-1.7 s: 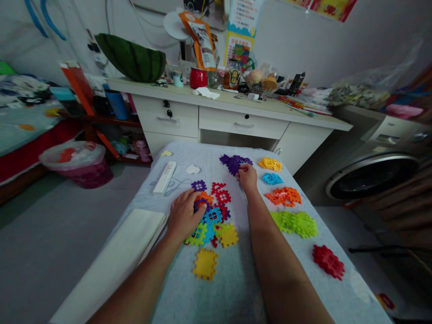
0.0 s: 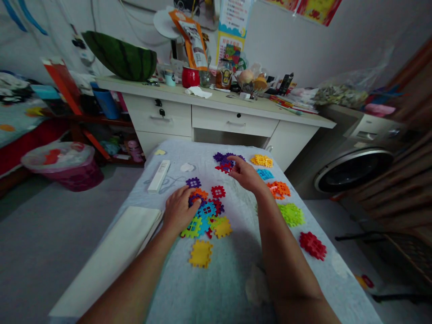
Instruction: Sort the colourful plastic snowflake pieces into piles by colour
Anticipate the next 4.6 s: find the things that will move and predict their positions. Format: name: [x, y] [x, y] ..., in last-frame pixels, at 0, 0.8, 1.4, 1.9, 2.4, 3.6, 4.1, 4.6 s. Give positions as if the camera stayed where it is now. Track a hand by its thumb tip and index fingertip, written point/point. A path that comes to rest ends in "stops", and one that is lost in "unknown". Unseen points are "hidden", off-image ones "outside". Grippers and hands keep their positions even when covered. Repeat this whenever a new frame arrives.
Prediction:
red snowflake piece: [224, 167] [302, 237] hidden hidden hidden hidden hidden hidden
red snowflake piece: [218, 192] [218, 192] [218, 192] [218, 193] [229, 191] hidden [303, 248] [303, 248]
right hand: [231, 173]/[226, 161] [308, 236]/[302, 234] [287, 222]/[285, 217] [224, 199]/[219, 186] [233, 192]/[229, 195] [285, 230]/[282, 226] [222, 239]/[220, 216] [227, 240]/[226, 221]

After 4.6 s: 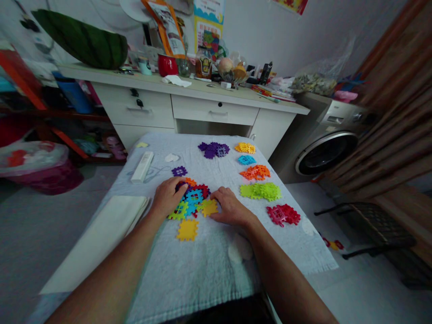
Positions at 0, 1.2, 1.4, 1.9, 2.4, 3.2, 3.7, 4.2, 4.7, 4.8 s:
yellow square snowflake piece: [209, 207] [239, 155] [245, 148] [245, 146] [243, 147] hidden hidden hidden hidden hidden
red snowflake piece: [203, 191] [203, 191] [203, 191] [203, 191] [203, 191] [200, 186] [206, 180] [220, 195] [224, 205] [229, 206]
left hand: [186, 185]/[187, 181] [187, 186]/[186, 179] [186, 186]/[186, 179] [186, 186]/[186, 179] [186, 186]/[186, 179] [181, 182]/[184, 179] [183, 183]/[185, 180] [183, 184]/[186, 179] [191, 193]/[189, 183] [191, 192]/[189, 184]
right hand: [212, 217]/[210, 201] [238, 160]/[239, 153] [244, 152]/[247, 146] [245, 148]/[250, 145] [248, 146]/[248, 142] [204, 198]/[199, 189] [209, 187]/[204, 179] [225, 192]/[217, 190] [225, 213]/[221, 198] [230, 215]/[226, 201]

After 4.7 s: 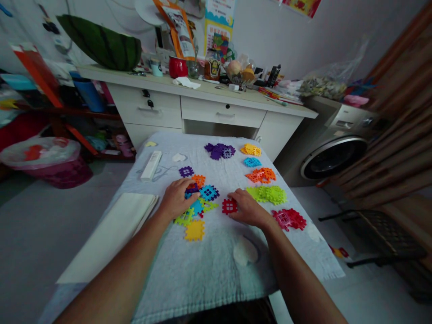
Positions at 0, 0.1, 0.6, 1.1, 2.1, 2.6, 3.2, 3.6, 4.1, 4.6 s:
red snowflake piece: [229, 206] [235, 208] [281, 218] [281, 218] [280, 219] hidden hidden hidden hidden hidden
blue snowflake piece: [209, 193] [209, 193] [209, 193] [209, 193] [212, 193] [242, 165] [247, 159] [250, 160] hidden hidden
purple snowflake piece: hidden hidden hidden hidden hidden [216, 186] [216, 186] [215, 186] [216, 184] [218, 177]
left hand: [198, 193]/[196, 183] [198, 192]/[196, 184] [194, 189]/[194, 186] [199, 200]/[195, 188] [199, 214]/[199, 189] [204, 202]/[200, 182] [204, 196]/[197, 174] [197, 190]/[192, 171] [195, 185]/[192, 176] [194, 185]/[192, 178]
right hand: [230, 214]/[227, 199] [236, 216]/[232, 203] [284, 222]/[277, 209] [260, 219]/[254, 201] [215, 200]/[209, 189] [242, 171]/[243, 160] [248, 161]/[248, 155] [216, 186]/[213, 179] [215, 188]/[215, 180] [217, 182]/[218, 175]

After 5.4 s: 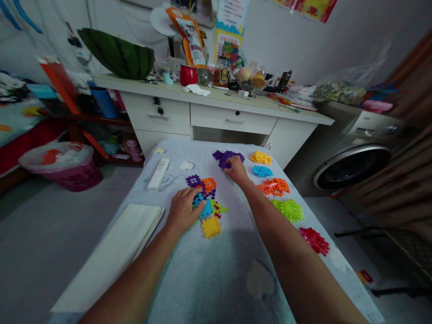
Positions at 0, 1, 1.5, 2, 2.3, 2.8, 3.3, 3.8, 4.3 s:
purple snowflake piece: [209, 193] [207, 183] [209, 182] [219, 172] [224, 165] [226, 160] hidden hidden hidden
purple snowflake piece: [194, 181] [194, 181] [194, 181] [194, 181] [194, 181] [194, 181] [193, 180] [198, 181] [203, 180]
left hand: [204, 200]/[202, 193] [201, 200]/[199, 183] [201, 200]/[199, 183] [207, 207]/[207, 192] [207, 208]/[207, 196] [207, 208]/[206, 196] [206, 208]/[206, 197] [206, 209]/[202, 201] [204, 200]/[203, 200]
right hand: [226, 170]/[225, 165] [204, 190]/[205, 181] [208, 192]/[205, 182] [219, 178]/[222, 169] [222, 171]/[225, 162] [227, 164]/[229, 156] [200, 181]/[194, 180] [201, 183]/[202, 184] [204, 180]/[202, 175]

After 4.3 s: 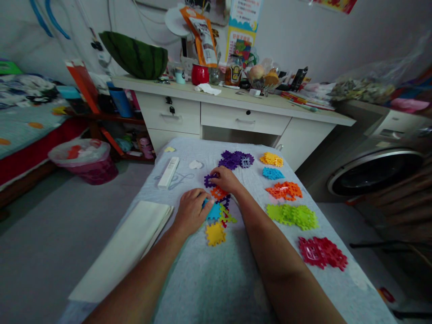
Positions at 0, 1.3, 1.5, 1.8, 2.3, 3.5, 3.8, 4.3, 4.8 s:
purple snowflake piece: [211, 180] [236, 164] [235, 163] hidden hidden hidden hidden hidden hidden
orange snowflake piece: [219, 193] [219, 193] [219, 193] [219, 193] [222, 190] [280, 187] [277, 190] hidden hidden
right hand: [213, 180]/[210, 175] [240, 162]/[241, 160] [241, 163]/[238, 160] [226, 181]/[226, 177] [225, 186]/[224, 184] [285, 185]/[283, 185] [286, 185]/[282, 185] [246, 194]/[243, 191] [223, 198]/[218, 193]

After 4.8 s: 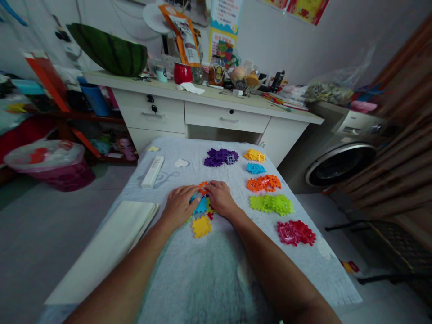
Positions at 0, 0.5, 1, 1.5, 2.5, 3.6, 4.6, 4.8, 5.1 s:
orange snowflake piece: [203, 188] [205, 189] [229, 175] [258, 179] hidden hidden hidden hidden hidden
lime green snowflake piece: [213, 209] [213, 209] [213, 209] [213, 209] [213, 209] [212, 200] [215, 189] [216, 190] [220, 185]
right hand: [208, 193]/[204, 189] [208, 193]/[207, 188] [231, 179]/[230, 178] [258, 176]/[258, 176] [215, 193]/[215, 191] [209, 209]/[208, 196] [220, 192]/[218, 190] [221, 192]/[219, 191] [225, 189]/[223, 184]

